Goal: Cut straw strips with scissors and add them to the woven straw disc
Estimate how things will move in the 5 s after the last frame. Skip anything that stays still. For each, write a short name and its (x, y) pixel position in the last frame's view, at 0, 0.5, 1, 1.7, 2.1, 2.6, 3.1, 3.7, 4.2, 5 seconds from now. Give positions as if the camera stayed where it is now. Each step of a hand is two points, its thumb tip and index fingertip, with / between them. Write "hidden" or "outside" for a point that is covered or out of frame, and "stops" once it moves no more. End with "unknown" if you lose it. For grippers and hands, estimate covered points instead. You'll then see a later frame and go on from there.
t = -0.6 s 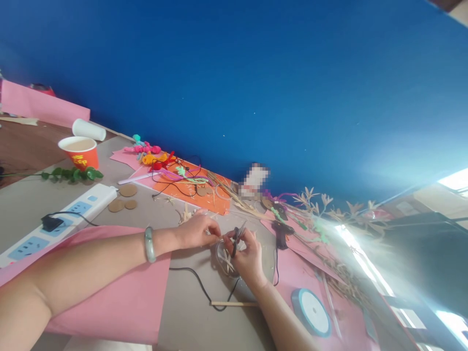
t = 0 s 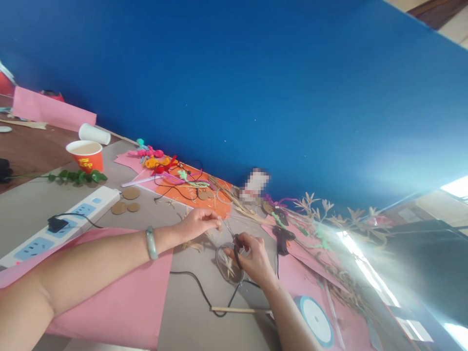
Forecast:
left hand: (221, 223)/(221, 229) (221, 224)/(221, 228) (221, 225)/(221, 229) (219, 225)/(218, 227) (220, 224)/(210, 222) (222, 227)/(212, 222) (222, 220)/(220, 216) (222, 225)/(217, 222) (222, 226)/(220, 226) (222, 226)/(221, 227)

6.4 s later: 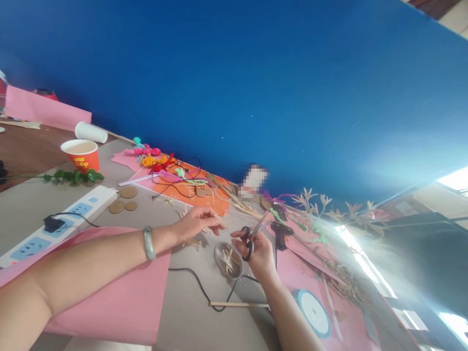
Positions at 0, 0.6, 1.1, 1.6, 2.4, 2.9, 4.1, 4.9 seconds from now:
black-handled scissors: (252, 234) (249, 237) (246, 241) (242, 238) (238, 236) (247, 233) (262, 232) (256, 233)
short straw strip: (225, 228) (227, 241) (204, 215) hidden hidden hidden hidden hidden
short straw strip: hidden hidden hidden hidden (213, 225) (222, 227) (225, 226) (226, 230)
left hand: (221, 220)/(219, 225) (226, 237)/(226, 239) (204, 213)/(205, 215) (210, 227)/(210, 233) (210, 231)/(212, 234) (220, 229)/(221, 227) (226, 229)/(225, 226) (227, 231)/(228, 228)
right hand: (235, 240)/(238, 236) (234, 241)/(238, 241) (240, 249)/(244, 251) (236, 240)/(241, 245) (232, 239)/(239, 245) (234, 238)/(237, 238) (239, 234)/(247, 234) (235, 236)/(243, 237)

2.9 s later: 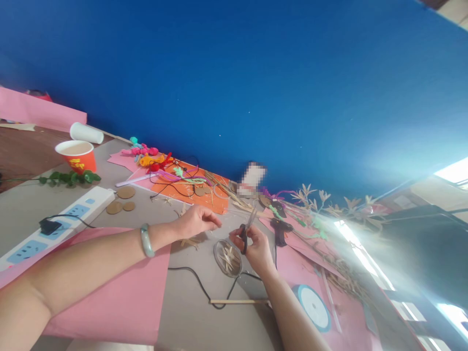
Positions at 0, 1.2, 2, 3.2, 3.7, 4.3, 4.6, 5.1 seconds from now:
black-handled scissors: (246, 230) (261, 229) (255, 230) (237, 236) (232, 237) (236, 237) (242, 234) (242, 235)
left hand: (219, 227)/(220, 225) (224, 227)/(224, 224) (226, 229)/(227, 226) (218, 222)/(218, 225) (218, 226)/(220, 229) (220, 224)/(220, 229) (219, 216)/(217, 222) (218, 213)/(213, 217)
right hand: (233, 236)/(236, 236) (238, 232)/(246, 232) (234, 234)/(242, 235) (234, 243)/(243, 247) (230, 245)/(242, 251) (232, 240)/(245, 250) (233, 238)/(245, 244) (232, 238)/(243, 243)

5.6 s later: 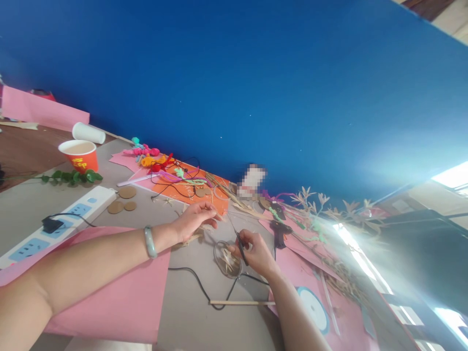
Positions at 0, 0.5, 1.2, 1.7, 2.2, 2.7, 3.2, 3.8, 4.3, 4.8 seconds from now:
left hand: (218, 211)/(214, 213) (219, 212)/(215, 213) (217, 210)/(214, 211) (217, 211)/(215, 212) (218, 210)/(216, 211) (218, 214)/(213, 216) (220, 221)/(215, 219) stops

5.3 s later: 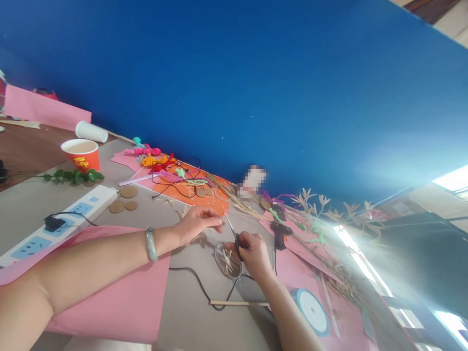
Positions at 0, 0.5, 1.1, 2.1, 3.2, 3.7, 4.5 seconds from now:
black-handled scissors: (236, 236) (249, 232) (251, 228) (241, 234) (233, 239) stops
short straw strip: (223, 224) (232, 244) (199, 209) hidden hidden hidden hidden
short straw strip: hidden hidden hidden (220, 211) (222, 225) (222, 224) (216, 217)
left hand: (222, 221)/(220, 223) (228, 236)/(232, 239) (201, 201)/(202, 203) (220, 214)/(215, 217) (224, 225)/(222, 226) (226, 224)/(223, 228) (222, 216)/(214, 217)
right hand: (229, 240)/(243, 251) (239, 233)/(249, 244) (241, 230)/(250, 242) (232, 239)/(242, 244) (226, 247)/(237, 252) (227, 244)/(238, 254) (227, 245)/(239, 247)

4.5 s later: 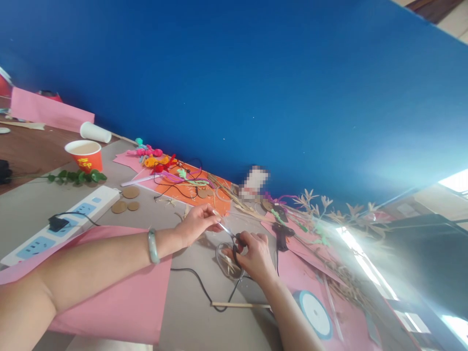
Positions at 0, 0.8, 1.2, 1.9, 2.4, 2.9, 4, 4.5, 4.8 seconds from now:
left hand: (223, 217)/(215, 217) (224, 220)/(216, 218) (223, 219)/(216, 218) (221, 218)/(214, 217) (222, 221)/(216, 220) (223, 221)/(216, 220) (217, 225)/(211, 224) (223, 222)/(220, 220) (223, 222)/(220, 216)
right hand: (229, 246)/(240, 248) (228, 244)/(242, 252) (231, 243)/(244, 253) (229, 245)/(242, 252) (229, 246)/(242, 252) (230, 245)/(241, 253) (234, 237)/(247, 248) (233, 238)/(246, 249) (230, 245)/(240, 252)

